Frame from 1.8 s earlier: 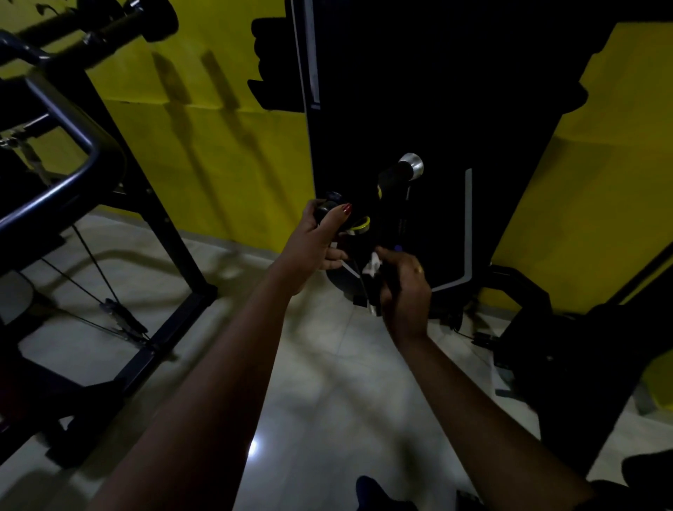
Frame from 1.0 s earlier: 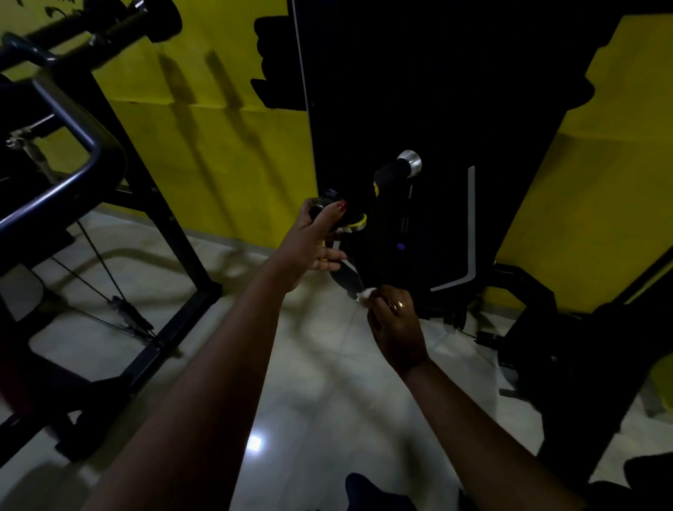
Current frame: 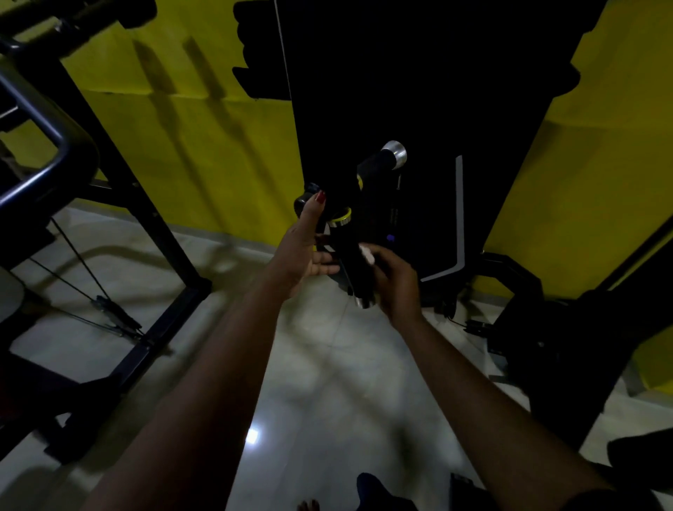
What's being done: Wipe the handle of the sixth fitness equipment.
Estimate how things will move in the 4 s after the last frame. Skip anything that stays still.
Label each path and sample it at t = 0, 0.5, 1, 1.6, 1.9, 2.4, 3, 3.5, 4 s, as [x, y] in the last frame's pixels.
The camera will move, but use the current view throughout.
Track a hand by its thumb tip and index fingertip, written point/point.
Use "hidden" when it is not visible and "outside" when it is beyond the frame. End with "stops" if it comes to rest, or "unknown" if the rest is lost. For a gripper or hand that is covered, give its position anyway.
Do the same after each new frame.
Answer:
crumpled white wipe: [367, 255] [376, 285] [359, 303] [370, 302] [378, 306] [377, 290] [343, 288] [357, 281] [371, 272]
left hand: [331, 196]/[336, 208] [358, 260]/[351, 248] stops
right hand: [366, 264]/[359, 251] [377, 283]/[370, 279] [363, 279]/[341, 280] [372, 299]/[362, 293] [382, 299]/[381, 292] [380, 291]/[377, 286] [340, 298]/[340, 290] [339, 310]/[346, 311] [369, 270]/[357, 266]

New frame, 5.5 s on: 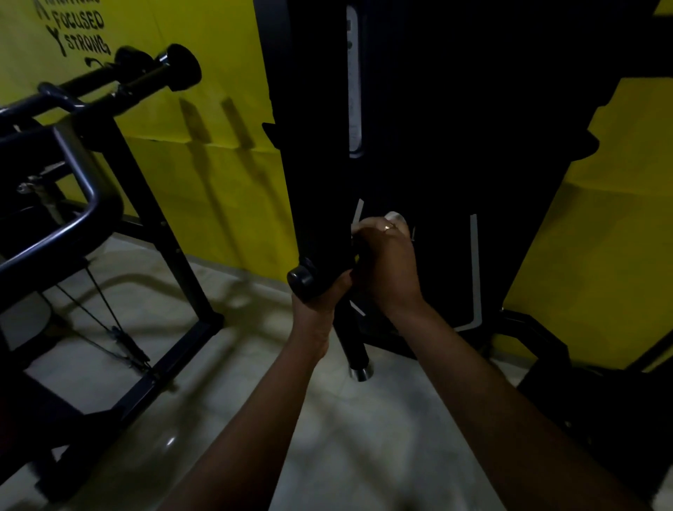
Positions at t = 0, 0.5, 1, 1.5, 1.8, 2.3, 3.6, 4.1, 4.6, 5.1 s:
crumpled white wipe: [392, 217] [355, 235] [358, 233] [370, 227] [370, 238] [371, 255] hidden hidden [361, 250] [361, 230]
left hand: [355, 265]/[340, 256] [338, 272]/[295, 259] [352, 261]/[302, 205] [356, 257]/[288, 204] [354, 257]/[290, 206] [353, 258]/[291, 204] [343, 267]/[341, 222] [345, 269]/[345, 221] stops
right hand: [355, 253]/[345, 237] [371, 249]/[356, 242] [362, 247]/[363, 239] [379, 249]/[370, 232] [374, 254]/[368, 241] [358, 252]/[351, 239] [358, 241]/[345, 240] [341, 236]/[347, 244] [368, 277]/[368, 247] [347, 249]/[347, 243]

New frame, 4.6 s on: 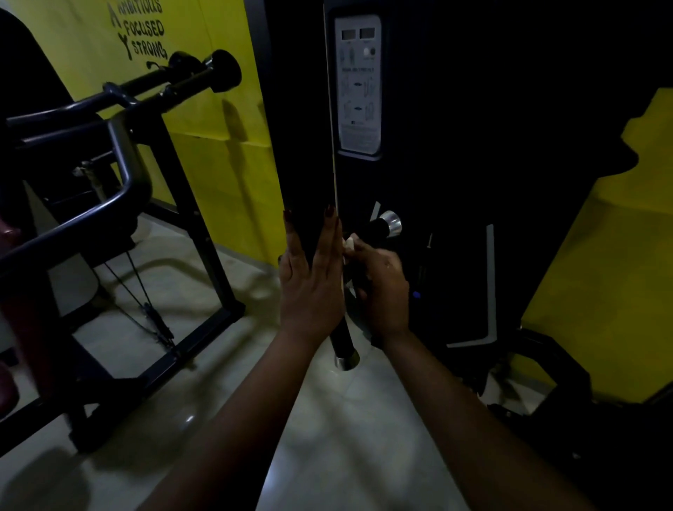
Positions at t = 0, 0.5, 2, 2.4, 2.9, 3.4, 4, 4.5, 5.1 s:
crumpled white wipe: [348, 245] [351, 227] [394, 210] [372, 213] [385, 255] [391, 239] hidden hidden [382, 233]
left hand: [332, 265]/[329, 217] [327, 263]/[331, 218] [345, 270]/[349, 231] [348, 270]/[351, 228] [347, 270]/[356, 225] [342, 274]/[351, 228] [346, 288]/[351, 229] [346, 300]/[347, 231] [350, 302]/[349, 238]
right hand: [353, 272]/[354, 243] [338, 244]/[336, 237] [401, 215]/[392, 199] [387, 218]/[374, 211] [387, 258]/[383, 249] [390, 226]/[383, 219] [372, 211]/[360, 218] [358, 235]/[344, 211] [382, 236]/[387, 229]

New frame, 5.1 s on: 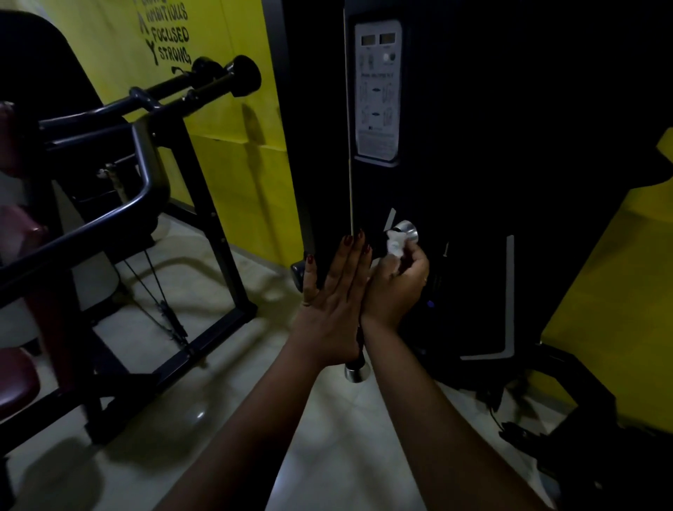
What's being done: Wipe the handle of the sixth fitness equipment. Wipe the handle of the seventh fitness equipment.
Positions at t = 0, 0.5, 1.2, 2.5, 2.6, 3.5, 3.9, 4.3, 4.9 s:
crumpled white wipe: [396, 243] [373, 282] [471, 340] hidden hidden hidden hidden hidden hidden
left hand: [362, 314]/[362, 248] [353, 322]/[359, 249] [454, 335]/[464, 335] unknown
right hand: [397, 247]/[403, 240] [350, 290]/[362, 275] [494, 344]/[481, 342] unknown

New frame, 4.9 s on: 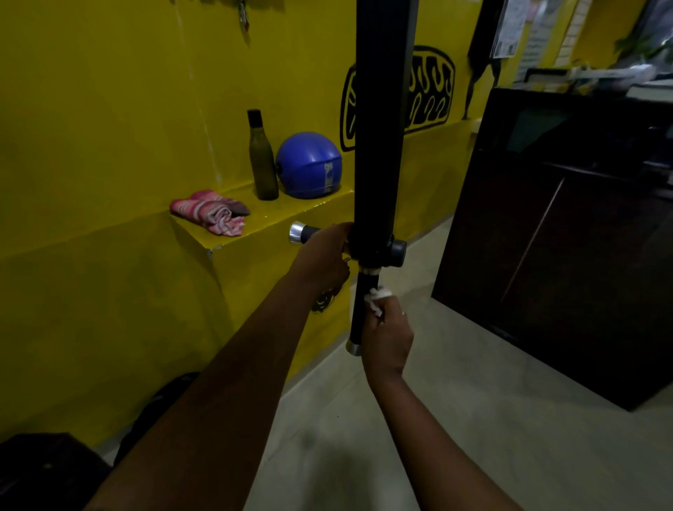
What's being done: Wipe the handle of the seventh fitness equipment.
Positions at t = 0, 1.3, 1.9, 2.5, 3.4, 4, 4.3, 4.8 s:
crumpled white wipe: [377, 299] [382, 313] [359, 304] [389, 281] [382, 284] [354, 316] [340, 331] [348, 342]
left hand: [344, 264]/[355, 228] [356, 240]/[352, 231] stops
right hand: [377, 315]/[370, 311] [380, 306]/[379, 300] [362, 313]/[360, 301] [385, 282]/[387, 276] [382, 285]/[383, 277] [347, 283]/[344, 290] [353, 358]/[354, 353] [356, 355]/[353, 338]

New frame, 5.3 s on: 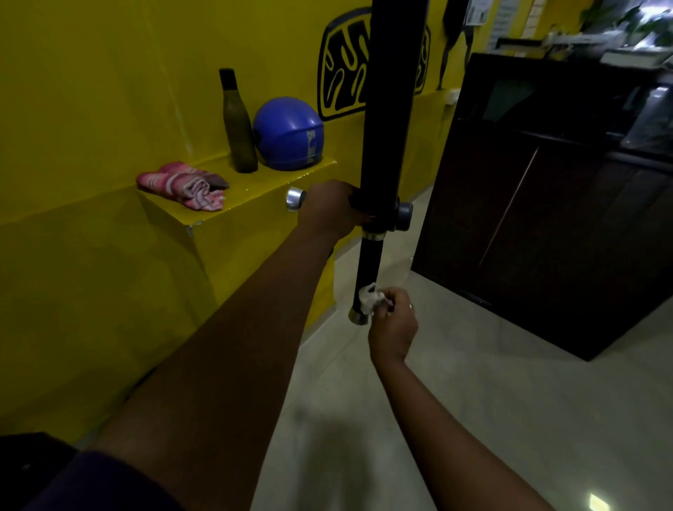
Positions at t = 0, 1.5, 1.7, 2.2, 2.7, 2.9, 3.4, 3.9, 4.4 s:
crumpled white wipe: [372, 298] [389, 243] [354, 283] [376, 306] [368, 323] [376, 320] [357, 320] [378, 319] [341, 323]
left hand: [366, 210]/[357, 203] [351, 287]/[346, 269] [363, 283]/[354, 263] [369, 281]/[361, 268] [369, 278]/[361, 267] [370, 277]/[360, 267] stops
right hand: [384, 300]/[379, 295] [376, 265]/[364, 252] [369, 297]/[357, 291] [376, 318]/[364, 312] [357, 325]/[369, 315] [359, 324]/[369, 318] [350, 337]/[358, 317] [371, 320]/[375, 311] [356, 318]/[356, 313]

